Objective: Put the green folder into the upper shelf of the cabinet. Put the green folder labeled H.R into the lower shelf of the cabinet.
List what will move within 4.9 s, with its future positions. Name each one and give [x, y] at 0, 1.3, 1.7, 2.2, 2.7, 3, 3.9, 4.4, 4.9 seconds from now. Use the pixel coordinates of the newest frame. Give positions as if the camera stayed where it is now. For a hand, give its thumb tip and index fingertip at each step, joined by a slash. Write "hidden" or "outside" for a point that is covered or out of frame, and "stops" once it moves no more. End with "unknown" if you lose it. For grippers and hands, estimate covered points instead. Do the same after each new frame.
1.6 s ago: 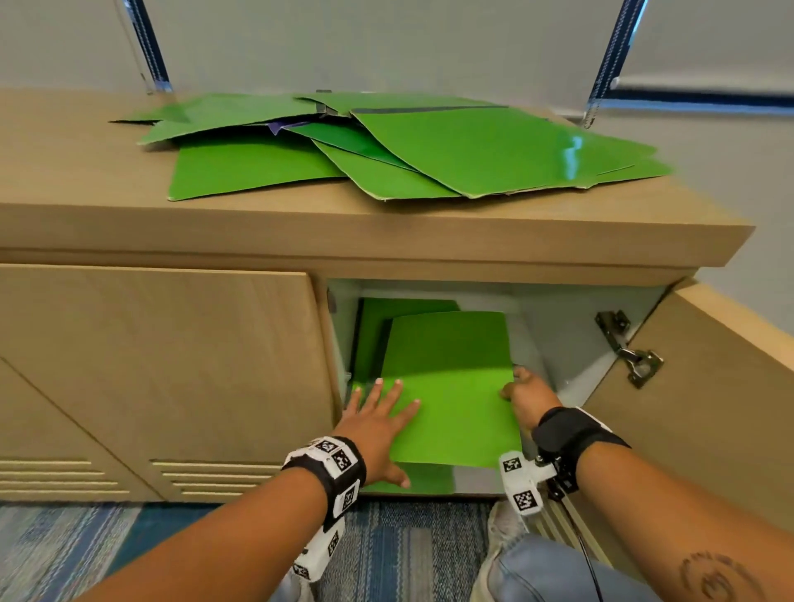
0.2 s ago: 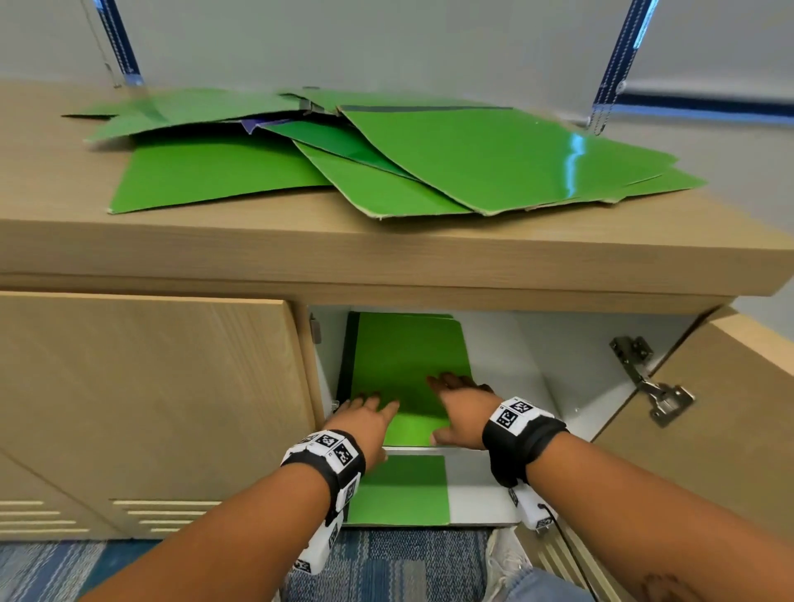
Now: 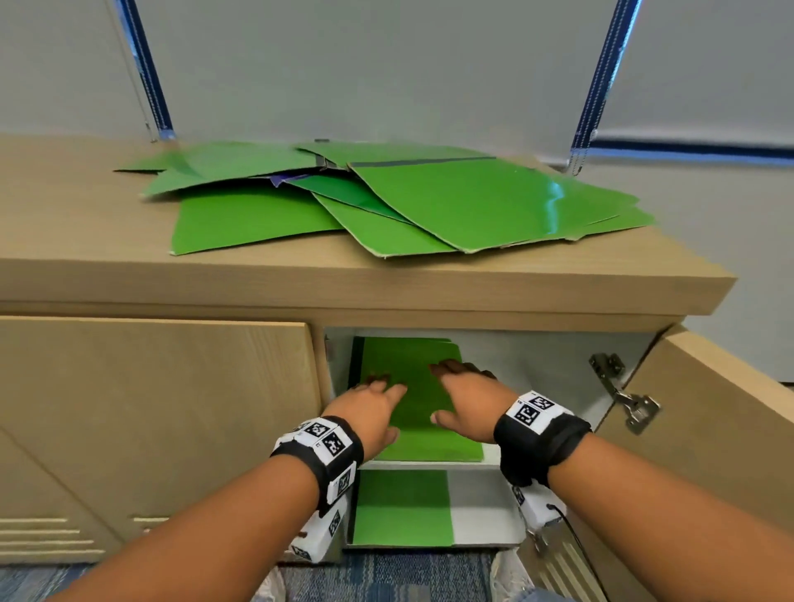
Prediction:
green folder with gray spine: [481, 200] [472, 191] [502, 135] [462, 13] [449, 84] [422, 241] [440, 439] [429, 425] [406, 402]
left hand: [399, 429]/[405, 380] [479, 214]/[463, 217] [368, 89]/[357, 68] outside [261, 78]/[283, 75] [288, 299]/[295, 292] [381, 468]/[333, 412] [371, 490]/[405, 451] [357, 476]/[386, 432]
right hand: [431, 415]/[429, 361] [530, 172]/[529, 216] [558, 146]/[564, 88] [577, 89]/[587, 6] [559, 148]/[567, 108] [533, 305]/[524, 260] [500, 458]/[492, 429] [472, 428]/[480, 408] [440, 491]/[420, 423]

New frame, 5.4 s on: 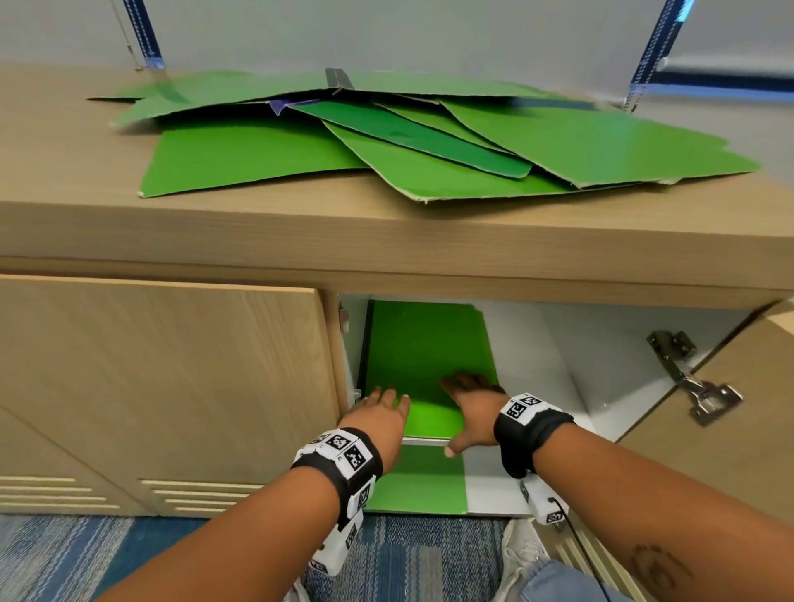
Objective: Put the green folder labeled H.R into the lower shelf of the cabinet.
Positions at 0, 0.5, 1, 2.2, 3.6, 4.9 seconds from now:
light green folder labeled H.R: [351, 83] [351, 83] [351, 83] [399, 120] outside [432, 537]
left hand: [388, 444]/[403, 391] [436, 353]/[436, 294] [552, 168]/[515, 148] [352, 183]/[309, 143] outside [354, 583]/[357, 569]
right hand: [447, 451]/[440, 378] [480, 365]/[482, 293] [553, 192]/[565, 143] [596, 122]/[599, 118] [673, 75]/[717, 5] [479, 564]/[476, 559]

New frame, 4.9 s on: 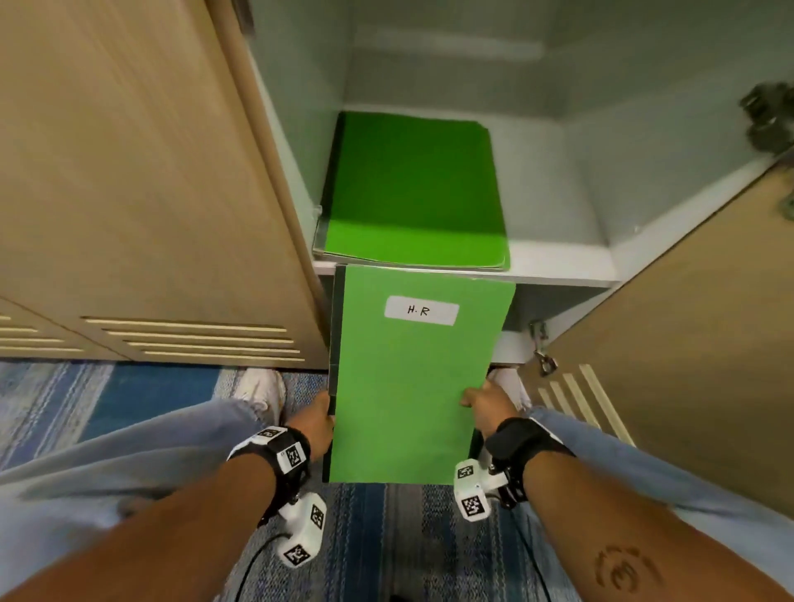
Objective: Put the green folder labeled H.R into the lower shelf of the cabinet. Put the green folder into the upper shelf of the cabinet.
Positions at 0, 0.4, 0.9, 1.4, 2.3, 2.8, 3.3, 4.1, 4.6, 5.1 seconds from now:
light green folder labeled H.R: [412, 375] [402, 374] [397, 357] [394, 334] [387, 312] stops
left hand: [331, 416]/[335, 404] [337, 409]/[346, 401] [341, 385]/[340, 387] [329, 376]/[331, 379] [353, 356]/[357, 348] [335, 280]/[343, 261] unknown
right hand: [461, 401]/[459, 397] [450, 378]/[452, 363] [407, 455]/[394, 380] [402, 397]/[391, 342] [393, 345]/[391, 317] [408, 277]/[402, 237] unknown

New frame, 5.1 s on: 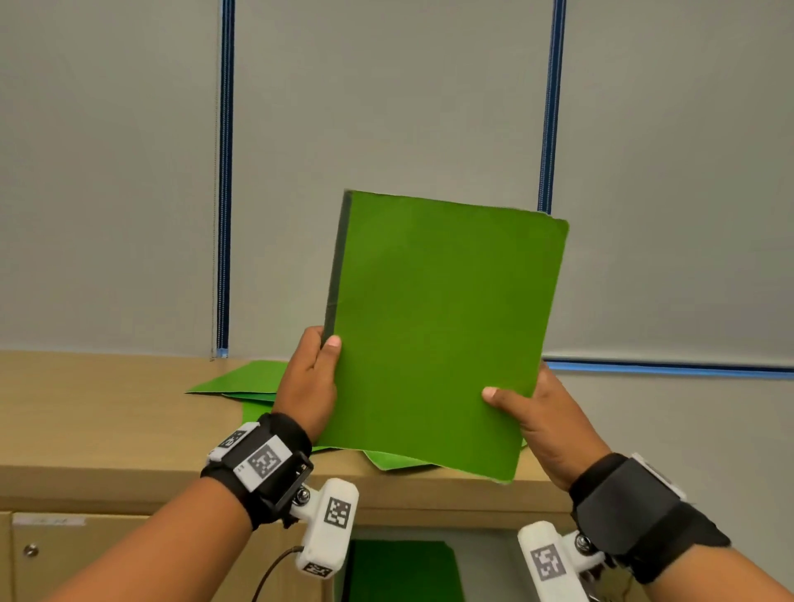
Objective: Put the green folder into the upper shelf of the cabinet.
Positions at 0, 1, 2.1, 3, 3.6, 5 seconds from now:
green folder with gray spine: [440, 333] [424, 583] outside outside outside hidden
green folder with dark spine: [252, 379] [252, 379] hidden hidden hidden [340, 364]
left hand: [335, 335]/[338, 350] outside outside outside outside [380, 403]/[367, 374]
right hand: [486, 390]/[493, 353] outside/[471, 583] outside outside outside [458, 435]/[461, 438]

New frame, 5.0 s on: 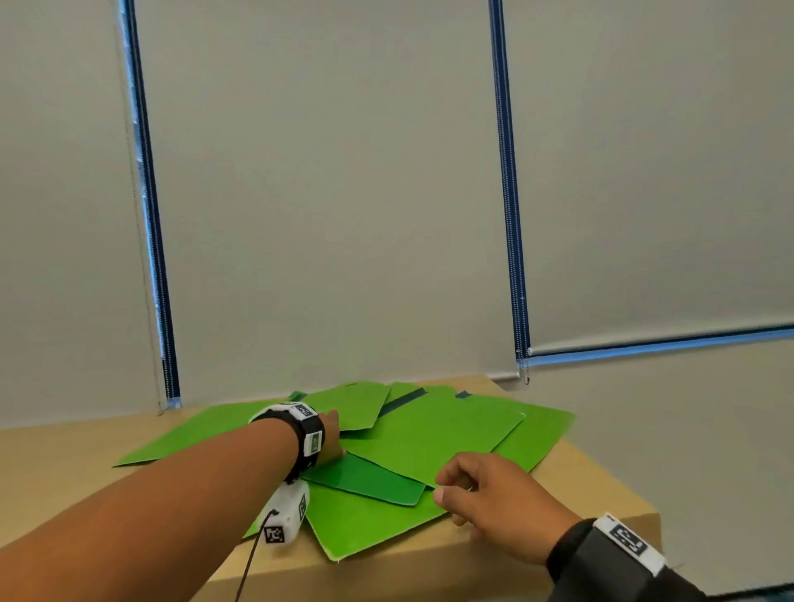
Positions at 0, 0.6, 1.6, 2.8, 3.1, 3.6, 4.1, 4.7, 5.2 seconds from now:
green folder with dark spine: [292, 406] [291, 417] [253, 355] outside outside outside outside outside outside
left hand: [344, 448]/[329, 412] [345, 430]/[329, 442] [164, 380]/[197, 343] outside outside outside outside outside outside
right hand: [432, 491]/[439, 492] [408, 414]/[416, 426] [432, 381]/[424, 322] outside outside outside outside outside outside

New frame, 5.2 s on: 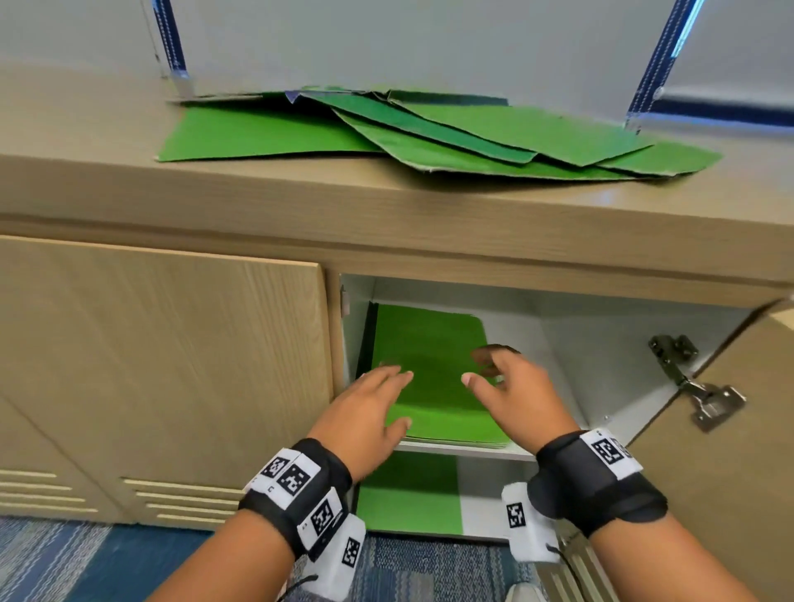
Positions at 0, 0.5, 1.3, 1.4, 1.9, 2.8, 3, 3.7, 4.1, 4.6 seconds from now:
green folder with wide dark spine: [521, 129] [521, 129] [525, 140] [525, 140] [502, 140] outside outside [463, 314] [459, 405] [441, 404]
left hand: [411, 414]/[415, 363] [471, 203]/[466, 201] [579, 192]/[526, 173] [573, 191]/[519, 168] [648, 150]/[564, 157] unknown
right hand: [463, 378]/[471, 358] [538, 234]/[538, 236] [647, 147]/[643, 163] [659, 136]/[643, 169] [628, 136]/[602, 128] outside outside [562, 383]/[547, 348] [527, 440]/[515, 420] [496, 414]/[492, 396]

